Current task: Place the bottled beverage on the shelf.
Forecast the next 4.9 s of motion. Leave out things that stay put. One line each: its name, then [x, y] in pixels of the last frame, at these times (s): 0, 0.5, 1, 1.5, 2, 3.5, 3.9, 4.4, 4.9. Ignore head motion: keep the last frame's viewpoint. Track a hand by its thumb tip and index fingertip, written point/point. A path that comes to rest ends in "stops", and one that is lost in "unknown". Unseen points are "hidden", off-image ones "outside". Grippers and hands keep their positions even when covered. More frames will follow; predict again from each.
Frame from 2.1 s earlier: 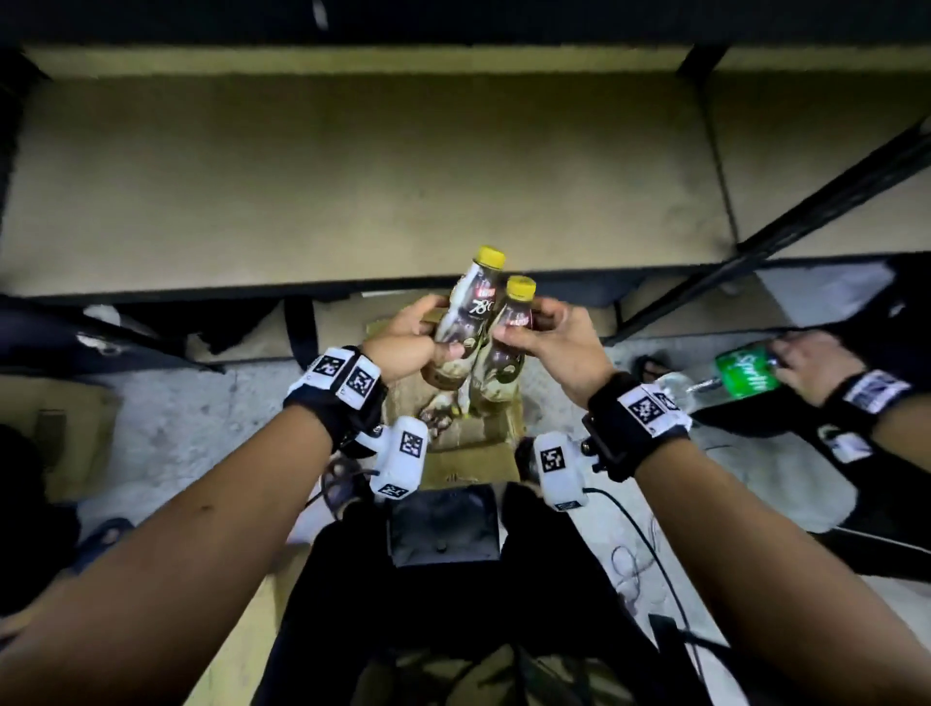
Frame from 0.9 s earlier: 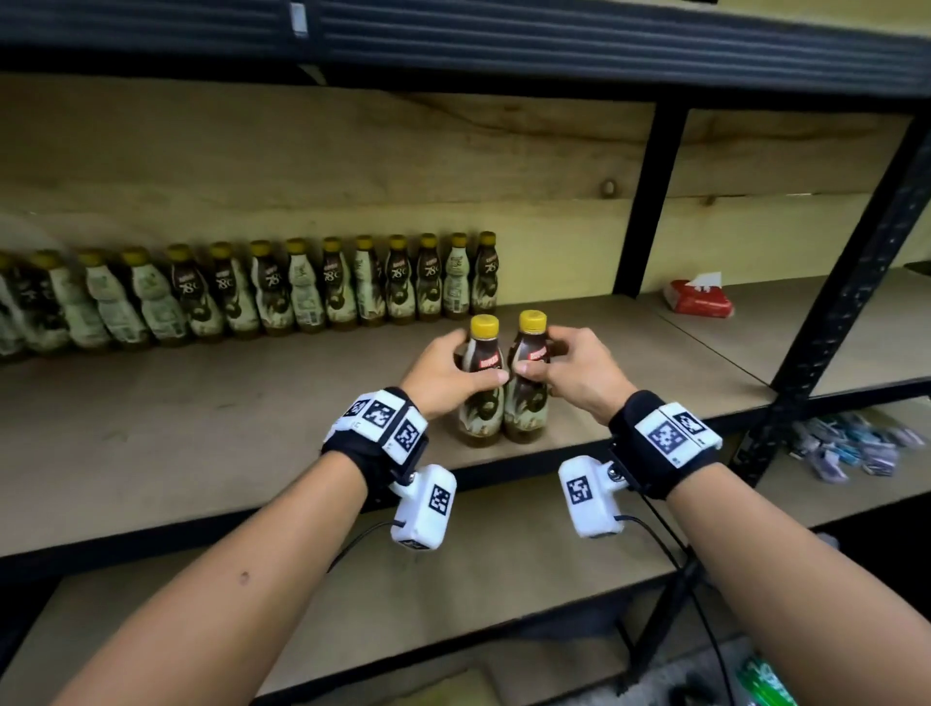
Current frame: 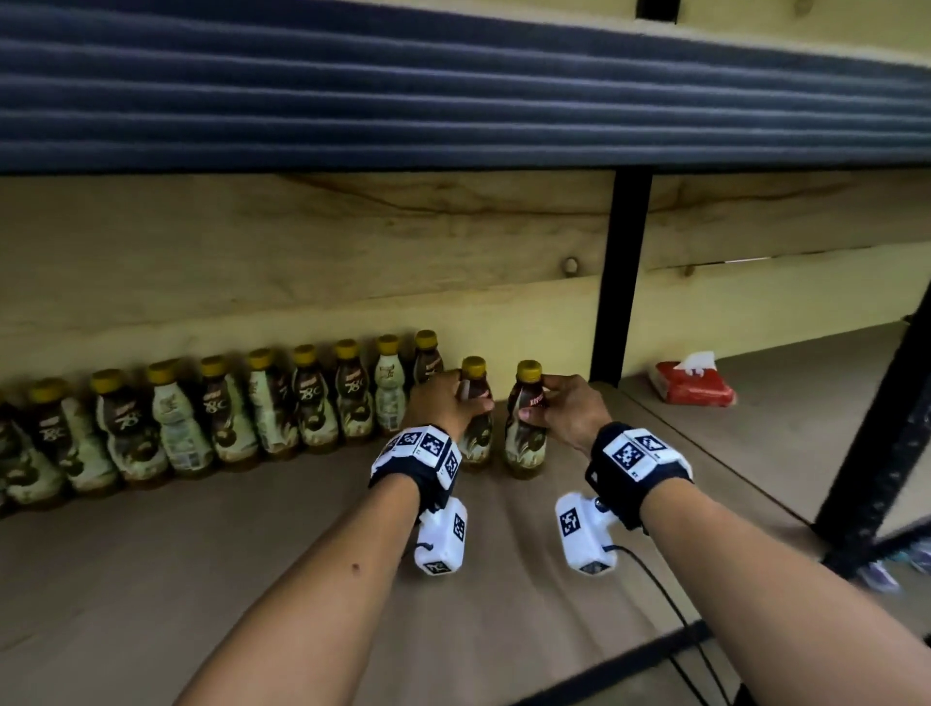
brown coffee bottle with yellow cap: [474, 412] [466, 377] [464, 370] stops
brown coffee bottle with yellow cap: [527, 419] [497, 378] [495, 365] stops
left hand: [494, 402]/[478, 394] [474, 368]/[453, 361] [485, 370]/[458, 366] [392, 540]/[383, 520] outside outside outside outside outside
right hand: [513, 415]/[528, 384] [494, 368]/[506, 345] [487, 371]/[503, 345] [400, 515]/[409, 478] outside outside outside outside outside

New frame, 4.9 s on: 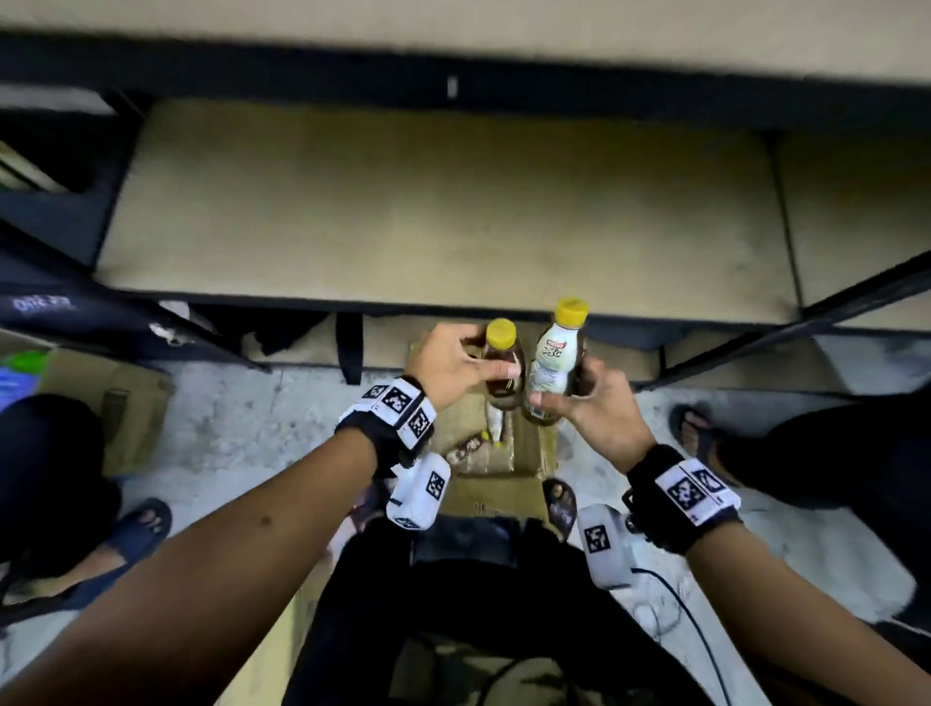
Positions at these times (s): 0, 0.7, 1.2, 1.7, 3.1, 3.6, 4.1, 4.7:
brown coffee bottle with yellow cap: [502, 364] outside outside outside outside outside outside hidden
brown coffee bottle with yellow cap: [554, 362] outside outside outside outside outside outside hidden
left hand: [521, 372]/[508, 350] outside outside outside outside outside outside [422, 272]/[439, 246]
right hand: [530, 399]/[544, 366] outside outside outside outside outside outside [454, 281]/[466, 259]

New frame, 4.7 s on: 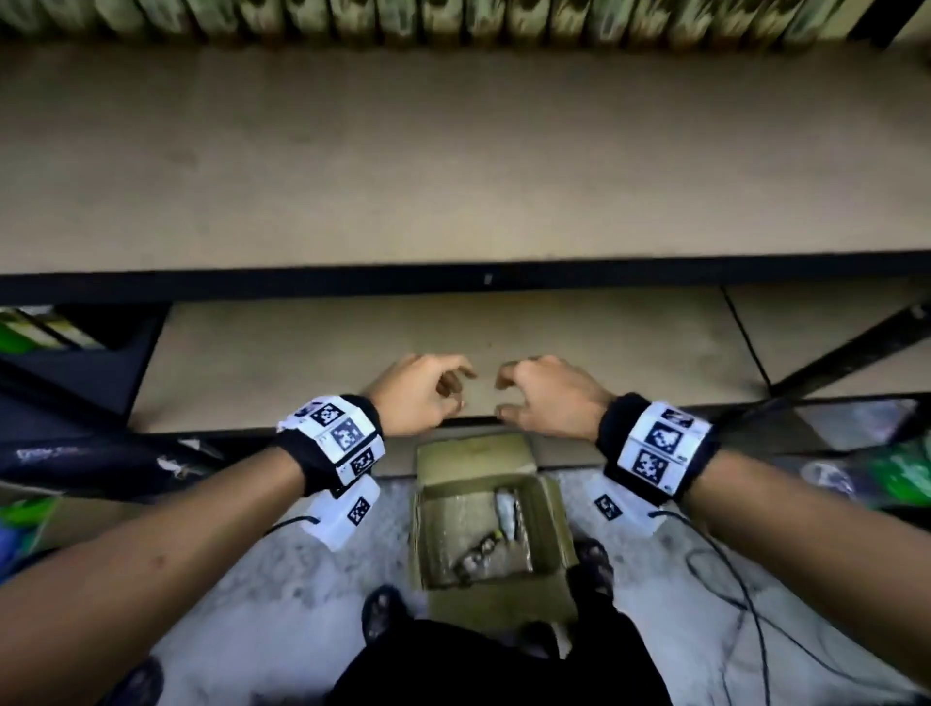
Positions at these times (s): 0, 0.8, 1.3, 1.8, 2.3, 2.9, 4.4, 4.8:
brown coffee bottle with yellow cap: [479, 555] [479, 555] [486, 545] [478, 552] [474, 558] [520, 501] [627, 126] [845, 100]
brown coffee bottle with yellow cap: [506, 515] [506, 515] [506, 515] [510, 527] [529, 572] [583, 516] [716, 123] [920, 100]
left hand: [465, 405]/[476, 381] [466, 613]/[463, 621] [486, 545]/[478, 546] [489, 554]/[479, 550] [484, 568]/[476, 548] [545, 514]/[524, 484] [676, 84]/[668, 42] [916, 60]/[907, 27]
right hand: [494, 411]/[499, 389] [534, 596]/[538, 594] [508, 528]/[510, 534] [505, 525]/[508, 528] [523, 567]/[526, 572] [585, 523]/[597, 514] [688, 100]/[711, 88] [897, 77]/outside

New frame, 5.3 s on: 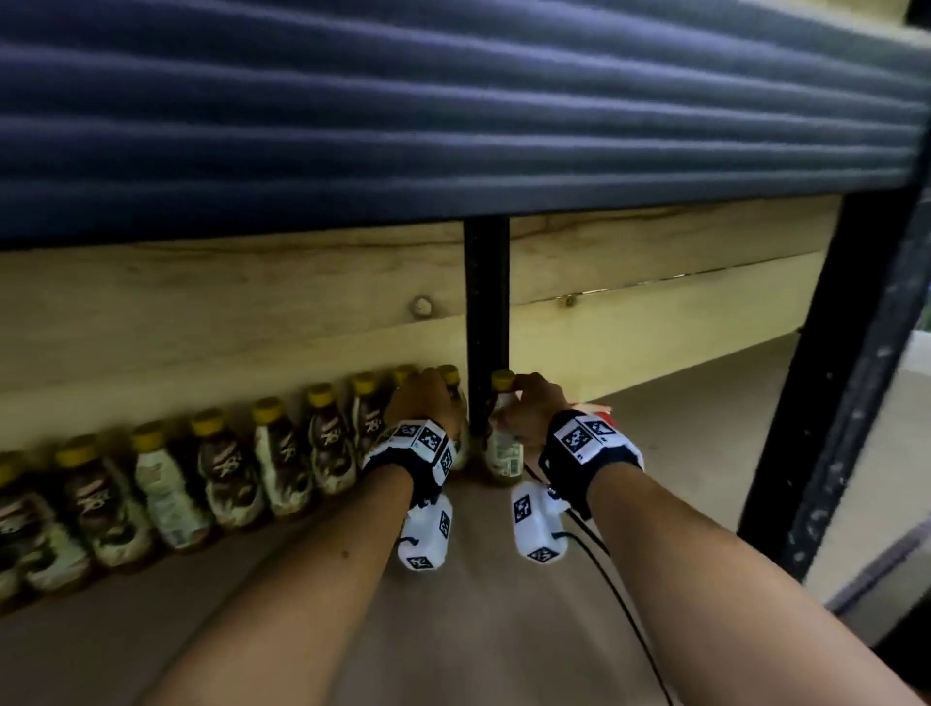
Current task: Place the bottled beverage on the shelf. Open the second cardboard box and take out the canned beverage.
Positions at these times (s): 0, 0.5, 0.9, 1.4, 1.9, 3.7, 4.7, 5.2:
brown coffee bottle with yellow cap: [503, 428] [479, 403] [480, 404] [480, 404] [480, 404] hidden hidden hidden
left hand: [462, 389]/[444, 392] [459, 390]/[441, 382] [427, 438]/[426, 422] outside unknown
right hand: [494, 419]/[509, 390] [474, 398]/[478, 380] [468, 485]/[470, 459] outside unknown

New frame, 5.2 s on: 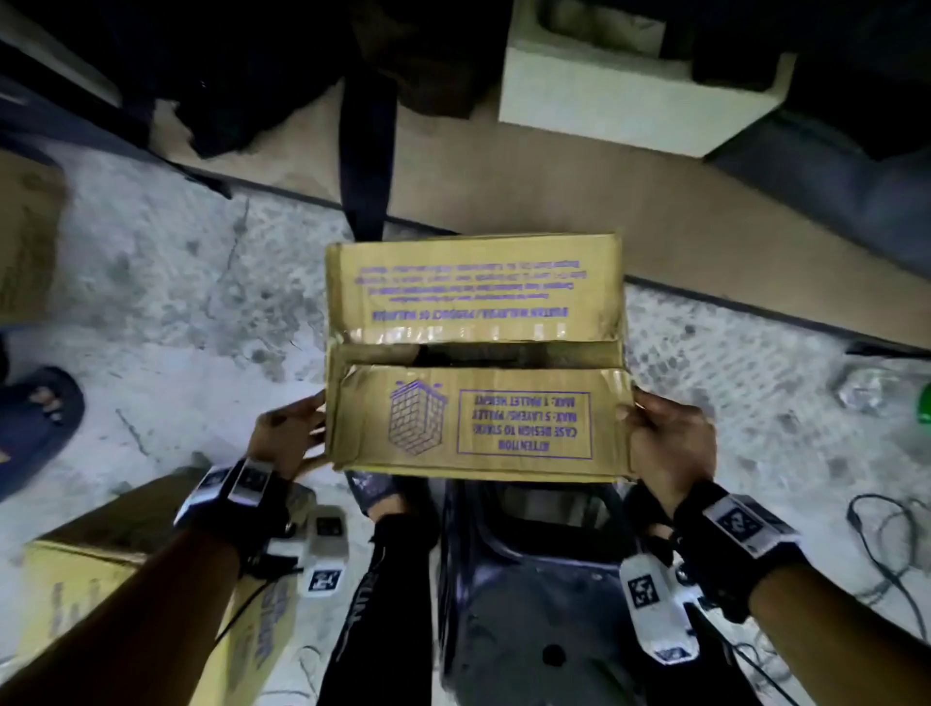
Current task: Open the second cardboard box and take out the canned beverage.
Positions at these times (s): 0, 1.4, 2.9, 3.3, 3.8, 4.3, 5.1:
worn cardboard box with purple print: [479, 357] [205, 337] stops
cardboard box of gold cans: [145, 597] outside outside outside [122, 645] outside [342, 474]
left hand: [322, 401]/[345, 400] [93, 630]/[120, 650] [95, 698]/[108, 678] outside outside outside [131, 553]/[132, 480]
right hand: [618, 408]/[619, 387] [236, 516]/[242, 500] [198, 644]/[190, 639] [71, 697]/[98, 665] [189, 534]/[168, 468] [128, 539]/[138, 529] [607, 441]/[598, 448]

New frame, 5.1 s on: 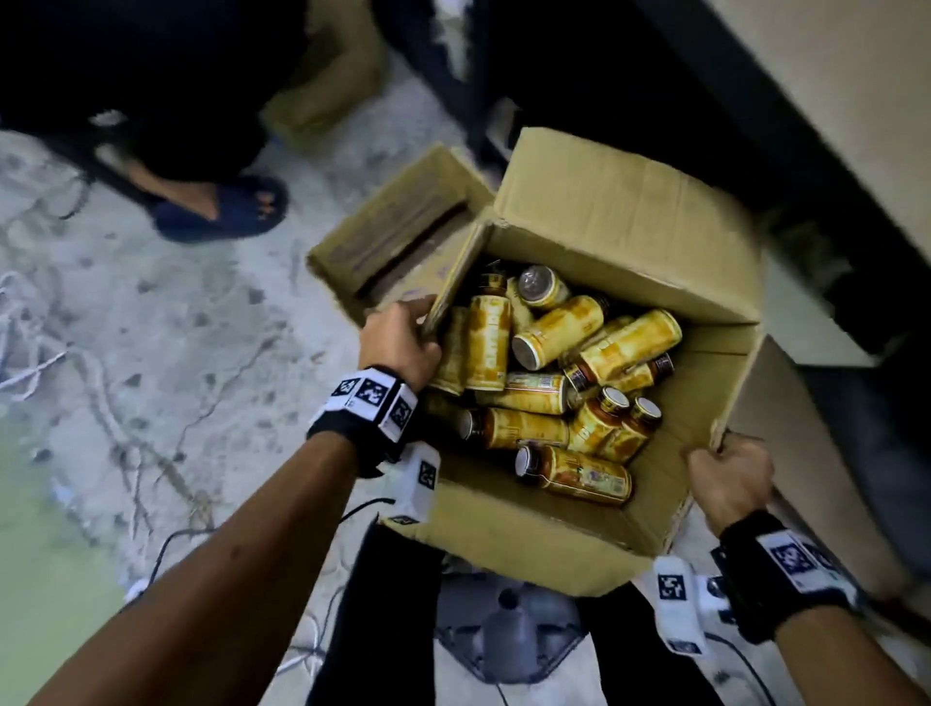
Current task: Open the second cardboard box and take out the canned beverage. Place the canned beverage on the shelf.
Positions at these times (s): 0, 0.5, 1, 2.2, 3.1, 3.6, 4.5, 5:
cardboard box of gold cans: [560, 378] [626, 447] [598, 399] [594, 400] [592, 389] [592, 389] [592, 389] hidden
gold drink can: [489, 335] [489, 335] [489, 335] [489, 335] [633, 354] [721, 483] outside outside
gold drink can: [626, 349] [626, 349] [626, 349] [626, 349] [683, 406] [729, 458] outside outside
left hand: [432, 340]/[444, 305] [553, 374]/[566, 364] [542, 328]/[546, 306] [551, 315]/[536, 320] [605, 346]/[587, 320] [723, 354]/[759, 306] outside outside
right hand: [701, 458]/[693, 458] [729, 522]/[724, 528] [682, 479]/[672, 482] [668, 471]/[670, 478] [617, 380]/[623, 379] [741, 388]/[758, 373] outside outside

